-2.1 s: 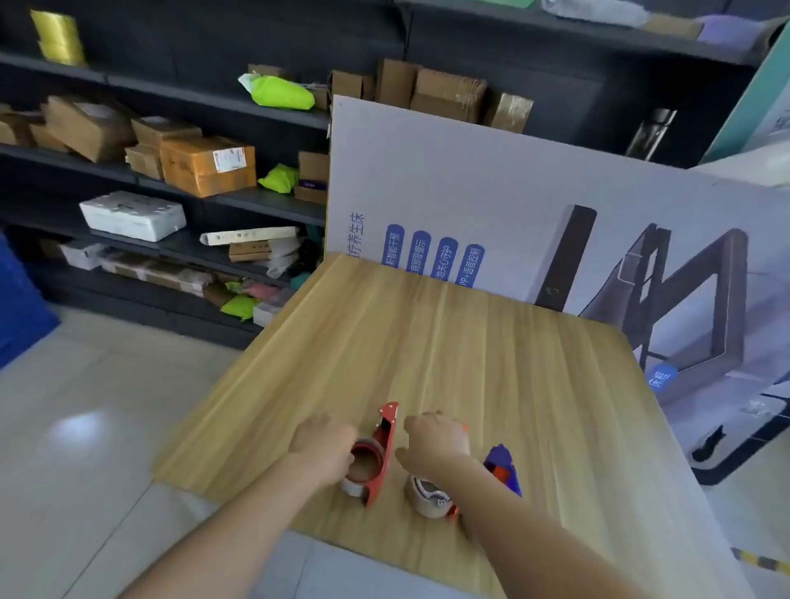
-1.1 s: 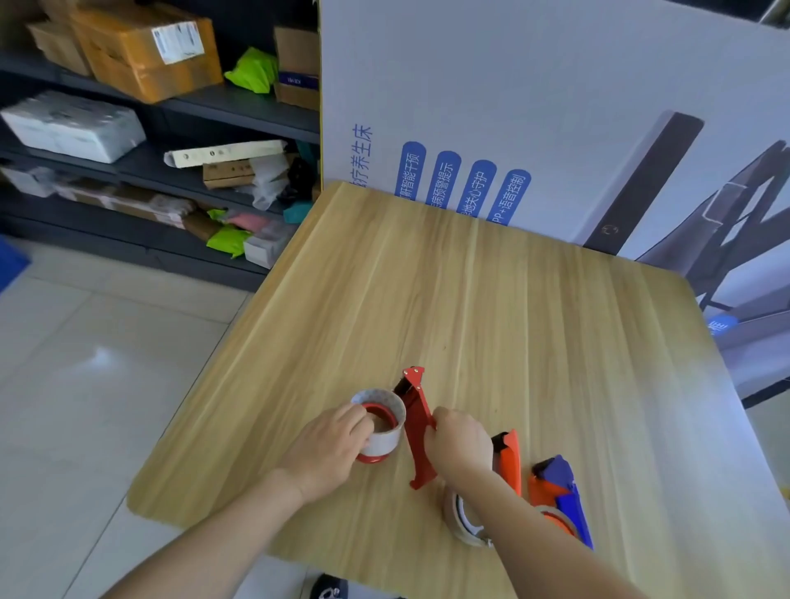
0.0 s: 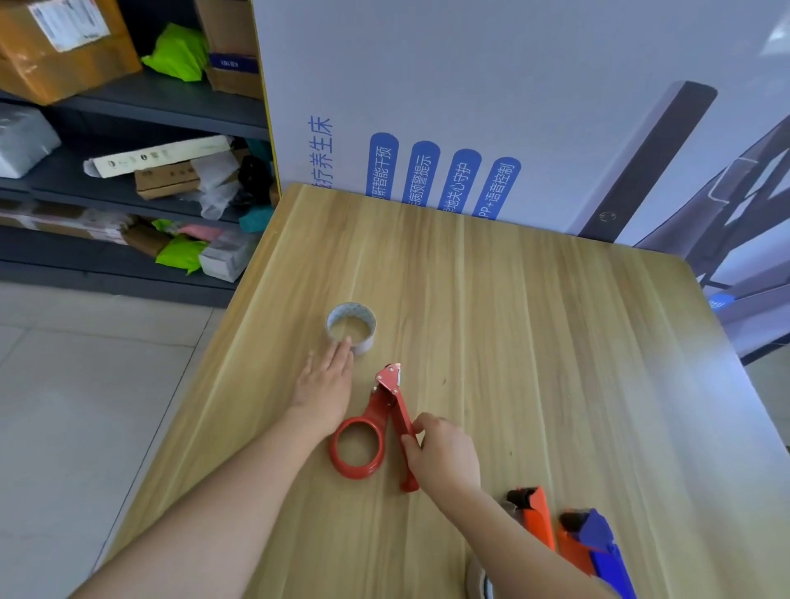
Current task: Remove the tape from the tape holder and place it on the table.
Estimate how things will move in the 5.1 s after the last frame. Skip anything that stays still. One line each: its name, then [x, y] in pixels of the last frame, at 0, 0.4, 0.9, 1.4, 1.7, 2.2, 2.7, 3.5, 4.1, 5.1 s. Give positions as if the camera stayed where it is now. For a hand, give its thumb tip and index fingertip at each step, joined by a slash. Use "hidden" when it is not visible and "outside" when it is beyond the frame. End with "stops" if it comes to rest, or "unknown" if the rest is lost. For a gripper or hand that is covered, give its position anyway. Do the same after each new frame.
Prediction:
red tape dispenser: [380, 429] [404, 442] [378, 433] stops
orange and gray tape dispenser: [528, 525] [528, 525] [514, 537] [490, 522] [483, 505] [489, 473] [520, 493] [525, 501] [541, 483] [560, 516]
tan tape roll with blue-white core: [481, 578] [481, 578] [508, 582] [490, 563] [511, 570] [514, 519] [544, 532] [549, 541] [543, 513] [566, 559]
left hand: [327, 379]/[348, 338] [399, 402]/[401, 374] outside outside outside/[541, 590] [535, 538]/[537, 525] [548, 547]/[566, 561] outside/[560, 586] [567, 524]/[562, 535] [591, 564]/[576, 579]
right hand: [408, 429]/[414, 431] [429, 442]/[440, 426] [573, 571]/[568, 552] outside/[549, 597] [546, 560]/[535, 584] [561, 547]/[550, 540] [578, 548]/[566, 539] [577, 537]/[559, 533] [592, 495]/[570, 522] [615, 526]/[589, 511]

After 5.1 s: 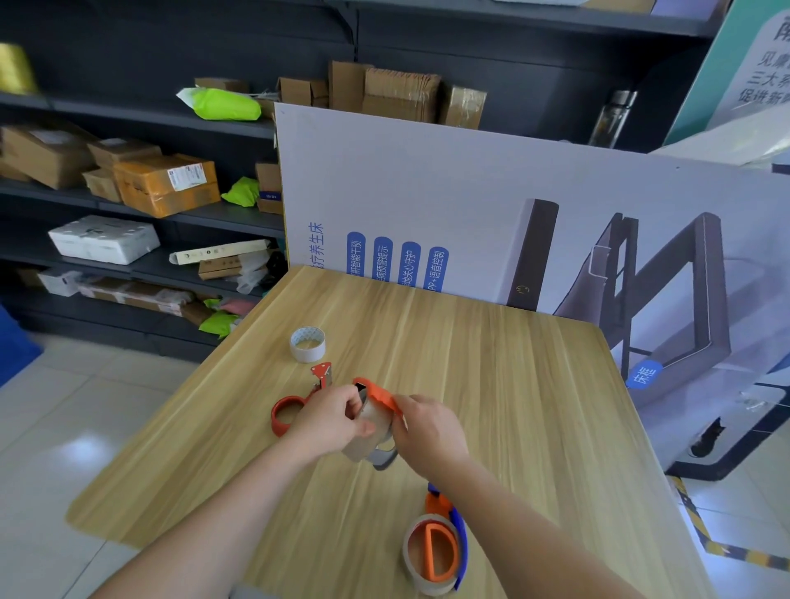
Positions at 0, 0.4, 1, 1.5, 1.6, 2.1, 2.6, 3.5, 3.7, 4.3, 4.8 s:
orange and gray tape dispenser: [380, 417] [378, 432] [378, 469] [369, 451] [366, 451] [362, 453] [369, 458] [366, 447] stops
blue and orange tape dispenser: [441, 535] [441, 535] [441, 535] [441, 535] [441, 535] [441, 535] [441, 535] [459, 513] [468, 508] [461, 509] [454, 503]
tan tape roll with blue-white core: [369, 429] [360, 411] [359, 437] [358, 376] [365, 372] [375, 355] stops
tan tape roll with red core: [431, 552] [431, 552] [431, 552] [431, 552] [431, 552] [431, 552] [431, 552] [439, 533] [446, 511] [424, 422] [427, 384]
left hand: [375, 422]/[356, 417] [356, 417]/[342, 415] [357, 443]/[343, 437] [357, 378]/[358, 375] [358, 370]/[362, 367] [366, 365]/[376, 365] [411, 417]/[420, 410] [444, 546]/[446, 546] [446, 516]/[454, 510] [431, 422]/[430, 421] [423, 386]/[422, 386]
right hand: [398, 409]/[395, 411] [423, 408]/[427, 428] [432, 462]/[423, 455] [382, 425]/[401, 437] [375, 417]/[395, 437] [382, 422]/[390, 441] [432, 451]/[438, 447] [489, 537]/[481, 554] [503, 532]/[499, 544] [467, 462]/[469, 448] [452, 442]/[451, 449]

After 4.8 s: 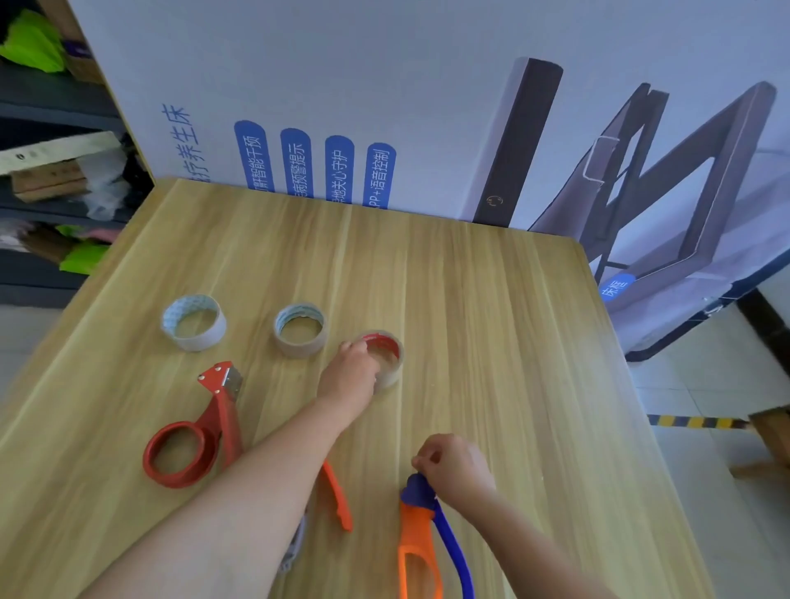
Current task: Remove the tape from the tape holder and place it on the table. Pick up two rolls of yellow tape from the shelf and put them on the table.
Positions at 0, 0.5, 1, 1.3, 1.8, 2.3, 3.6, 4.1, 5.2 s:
red tape dispenser: [205, 430] [189, 441] [175, 519] [177, 512] stops
orange and gray tape dispenser: [321, 500] [321, 500] [321, 500] [298, 529] [300, 518] stops
blue and orange tape dispenser: [428, 541] [429, 561] outside [413, 576] [413, 576] hidden hidden hidden hidden
left hand: [374, 372]/[373, 367] [231, 437]/[228, 390] [252, 534]/[271, 478] [259, 559]/[283, 501] outside outside unknown
right hand: [421, 454]/[419, 460] [388, 493]/[419, 456] [363, 535]/[359, 473] [318, 551]/[333, 510] [105, 536]/[138, 498] outside unknown

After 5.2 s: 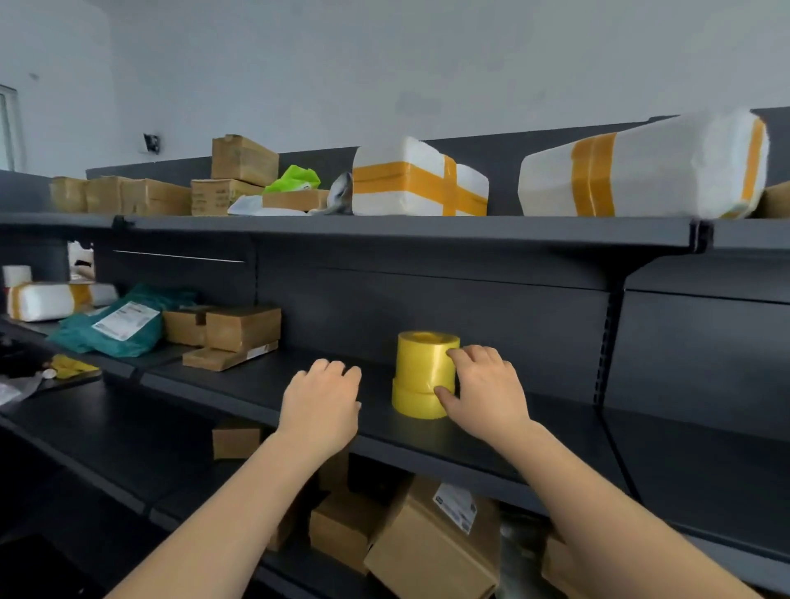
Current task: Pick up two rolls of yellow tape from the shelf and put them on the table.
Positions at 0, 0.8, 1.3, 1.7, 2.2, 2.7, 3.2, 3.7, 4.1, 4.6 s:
yellow tape roll: [427, 348] [426, 351] [425, 339] [416, 375] [411, 363] [415, 360] [507, 381] outside hidden hidden
stack of yellow tape rolls: [422, 392] [424, 399] [421, 386] [416, 387] [416, 418] [418, 421] [508, 469] outside hidden hidden
left hand: [362, 396]/[360, 362] [404, 324]/[402, 351] [402, 334]/[410, 331] [397, 365]/[405, 346] [395, 376]/[398, 350] [388, 365]/[400, 353] [464, 409]/[488, 370] outside unknown
right hand: [434, 385]/[448, 354] [447, 329]/[458, 352] [449, 336]/[442, 336] [433, 341]/[437, 351] [412, 369]/[446, 359] [417, 378]/[454, 367] [488, 428]/[572, 398] unknown

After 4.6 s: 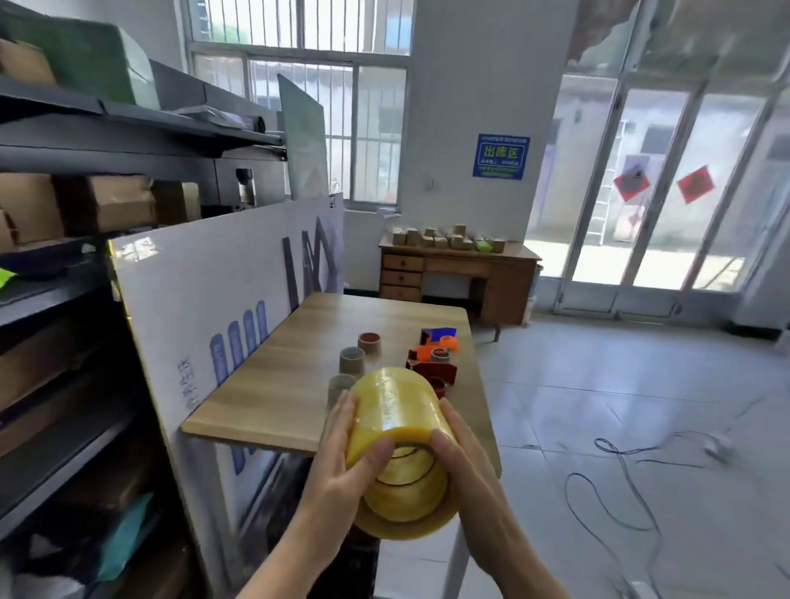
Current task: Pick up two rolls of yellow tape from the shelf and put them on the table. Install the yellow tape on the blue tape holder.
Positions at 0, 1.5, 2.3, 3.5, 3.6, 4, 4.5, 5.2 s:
yellow tape roll: [394, 392] [557, 277] [495, 262] [430, 298] [429, 300] [421, 287] [434, 262] [455, 255]
stack of yellow tape rolls: [401, 484] [572, 292] [512, 264] [442, 295] stops
left hand: [395, 449]/[355, 379] [569, 280]/[538, 279] [499, 262]/[480, 268] [421, 289]/[421, 305] [420, 291]/[420, 308] [421, 284]/[410, 291] [438, 245]/[417, 253] [454, 244]/[441, 249]
right hand: [429, 431]/[431, 386] [571, 280]/[562, 283] [499, 262]/[501, 262] [426, 288]/[425, 299] [427, 293]/[425, 299] [425, 282]/[424, 287] [425, 260]/[437, 273] [457, 244]/[446, 256]

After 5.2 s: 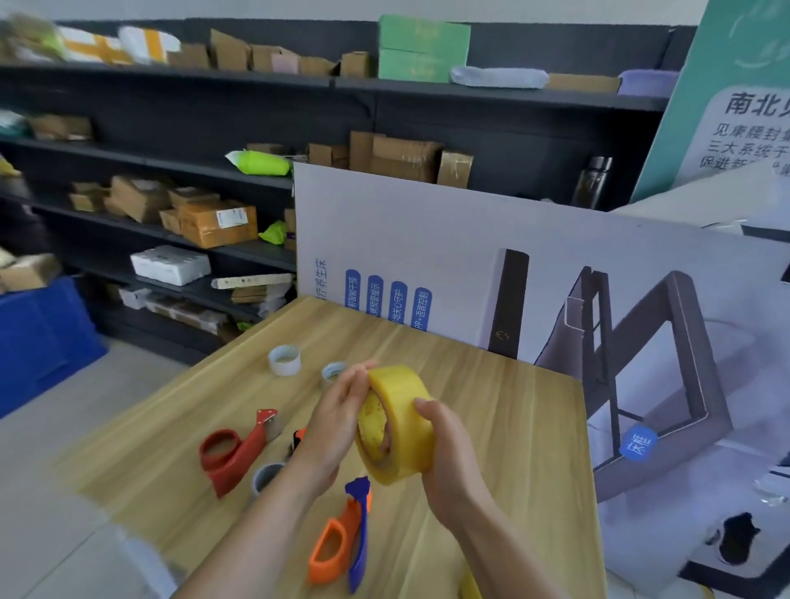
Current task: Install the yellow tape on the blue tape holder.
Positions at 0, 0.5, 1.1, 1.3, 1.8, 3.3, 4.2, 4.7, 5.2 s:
yellow tape roll: [394, 424] [269, 383] [201, 348] [228, 339] [275, 319] [289, 284] [285, 286] [286, 295] [282, 306]
left hand: [366, 366]/[382, 360] [271, 366]/[283, 331] [193, 338]/[232, 310] [224, 357]/[245, 293] [280, 340]/[286, 280] [280, 240]/[320, 276] [291, 281]/[310, 247] [300, 270]/[313, 252] [290, 268]/[306, 270]
right hand: [411, 404]/[395, 403] [274, 372]/[266, 371] [196, 339]/[200, 338] [248, 326]/[241, 321] [278, 302]/[279, 298] [276, 263]/[287, 268] [302, 257]/[287, 267] [306, 251]/[266, 274] [316, 254]/[271, 303]

